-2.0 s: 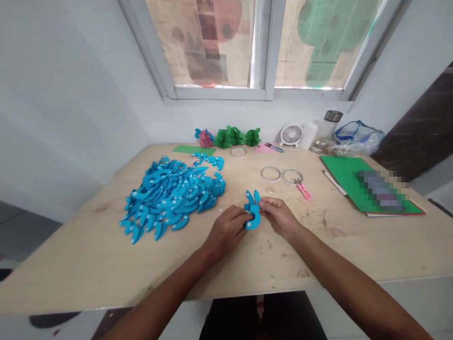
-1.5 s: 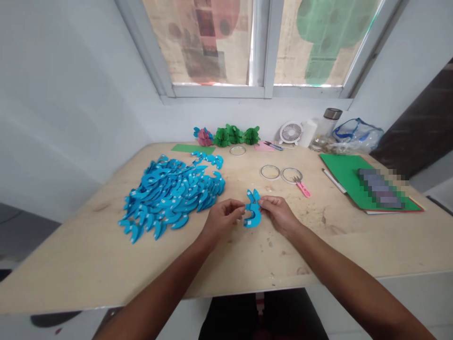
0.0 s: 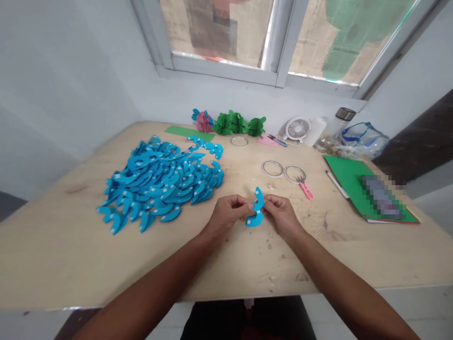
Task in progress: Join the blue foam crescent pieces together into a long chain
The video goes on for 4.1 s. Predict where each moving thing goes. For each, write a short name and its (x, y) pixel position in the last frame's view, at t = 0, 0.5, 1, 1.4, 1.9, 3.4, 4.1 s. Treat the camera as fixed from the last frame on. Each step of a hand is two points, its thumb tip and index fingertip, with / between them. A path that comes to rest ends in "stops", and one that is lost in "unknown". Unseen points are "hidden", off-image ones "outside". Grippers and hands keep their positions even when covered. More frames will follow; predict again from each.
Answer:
left hand: (254, 207)/(252, 209) (254, 207)/(252, 210) (254, 207)/(251, 209) (254, 208)/(251, 209) (255, 207)/(250, 207) (256, 210)/(255, 199) (257, 210)/(257, 197)

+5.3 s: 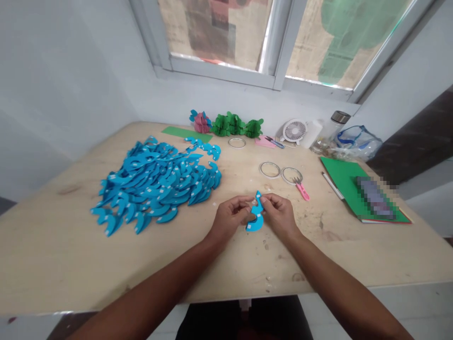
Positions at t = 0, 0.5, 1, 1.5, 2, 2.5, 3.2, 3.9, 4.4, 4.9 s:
blue foam double-crescent piece: (257, 212) (257, 213) (256, 212) (259, 218) (255, 210) (253, 202) (250, 199) (257, 194) (251, 201) (254, 214)
left hand: (253, 210)/(255, 200) (256, 210)/(255, 216) (255, 211)/(253, 216) (256, 219)/(255, 222) (253, 208)/(251, 213) (251, 205)/(248, 210) (248, 199)/(245, 204) (256, 210)/(255, 203) (248, 200)/(245, 193) (254, 208)/(251, 201)
right hand: (261, 199)/(257, 204) (260, 200)/(256, 205) (260, 201)/(255, 205) (259, 201)/(258, 206) (264, 196)/(258, 207) (251, 210)/(260, 217) (250, 210)/(262, 219) (257, 203)/(259, 212) (254, 208)/(256, 217) (256, 205)/(255, 212)

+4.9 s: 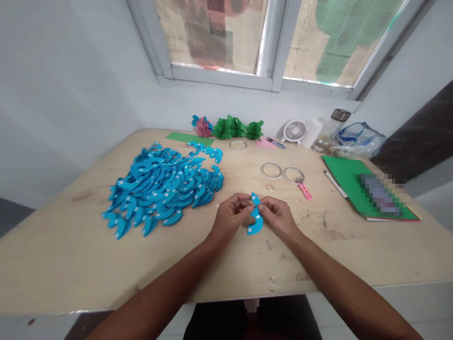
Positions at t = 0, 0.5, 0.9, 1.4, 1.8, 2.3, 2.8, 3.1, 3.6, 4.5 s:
left hand: (255, 209)/(252, 202) (250, 203)/(250, 209) (250, 205)/(249, 203) (251, 208)/(254, 209) (248, 208)/(252, 210) (250, 209)/(253, 210) (252, 209)/(255, 208) (252, 208)/(252, 208) (250, 209)/(249, 210) (246, 206)/(245, 208)

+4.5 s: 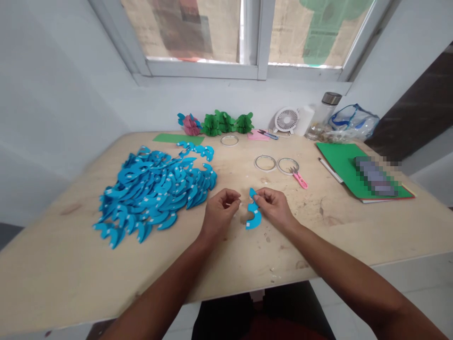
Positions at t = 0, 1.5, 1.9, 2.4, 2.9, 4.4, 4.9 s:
blue foam double-crescent piece: (253, 210) (246, 197) (248, 195) (248, 196) stops
left hand: (240, 201)/(239, 203) (243, 199)/(244, 203) (246, 203)/(248, 204) stops
right hand: (254, 198)/(254, 202) (248, 204)/(252, 212) (250, 203)/(260, 212) (252, 208)/(255, 215) stops

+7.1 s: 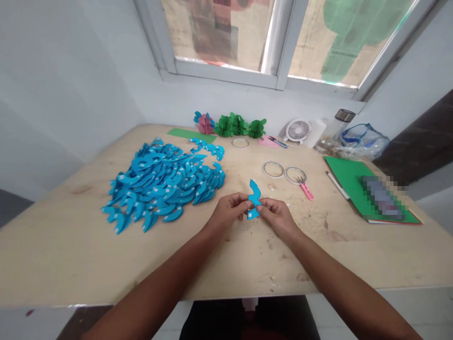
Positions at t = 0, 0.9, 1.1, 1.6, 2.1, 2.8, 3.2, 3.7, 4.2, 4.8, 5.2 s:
blue foam double-crescent piece: (255, 199) (254, 201) (255, 201) (254, 201) (259, 197) (256, 199) (262, 195) (266, 192) (264, 196) (259, 198) (257, 202)
blue foam double-crescent piece: hidden hidden hidden hidden hidden (223, 175) (236, 186) (260, 199) (260, 197) (256, 200) (254, 202)
left hand: (253, 203)/(254, 207) (251, 204)/(252, 207) (252, 204)/(252, 208) (252, 205)/(250, 208) (215, 185)/(218, 185) (219, 187)/(220, 187) (230, 197)/(232, 195) (254, 214)/(254, 218) (243, 198)/(245, 200) (249, 199)/(248, 203) (254, 203)/(252, 206)
right hand: (256, 206)/(257, 215) (257, 206)/(256, 216) (257, 206)/(254, 215) (256, 209)/(255, 216) (259, 204)/(257, 210) (257, 206)/(257, 210) (263, 200)/(259, 203) (267, 200)/(262, 201) (264, 201)/(261, 204) (260, 204)/(260, 213) (258, 207)/(257, 215)

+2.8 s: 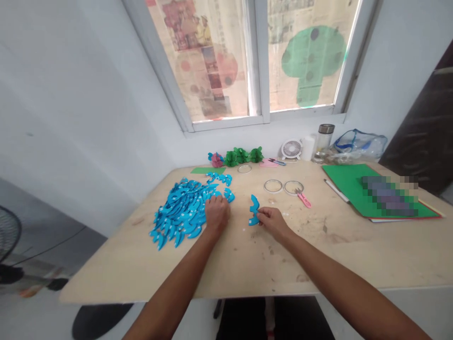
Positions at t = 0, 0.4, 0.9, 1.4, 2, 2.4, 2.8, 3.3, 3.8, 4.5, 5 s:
blue foam double-crescent piece: (229, 195) (237, 202) (255, 209) (256, 208) (253, 210) (251, 212) (238, 208) (249, 212) stops
left hand: (227, 205)/(228, 206) (233, 211)/(236, 210) (252, 222)/(255, 227) (242, 210)/(245, 213) (247, 210)/(247, 214) (251, 213)/(250, 216) (235, 206)/(236, 209) (246, 212)/(245, 216) stops
right hand: (255, 215)/(256, 220) (258, 210)/(257, 213) (259, 208)/(257, 210) (259, 210)/(259, 214) (256, 213)/(259, 222) (253, 215)/(256, 223) (255, 214)/(258, 220) (253, 220)/(256, 225) stops

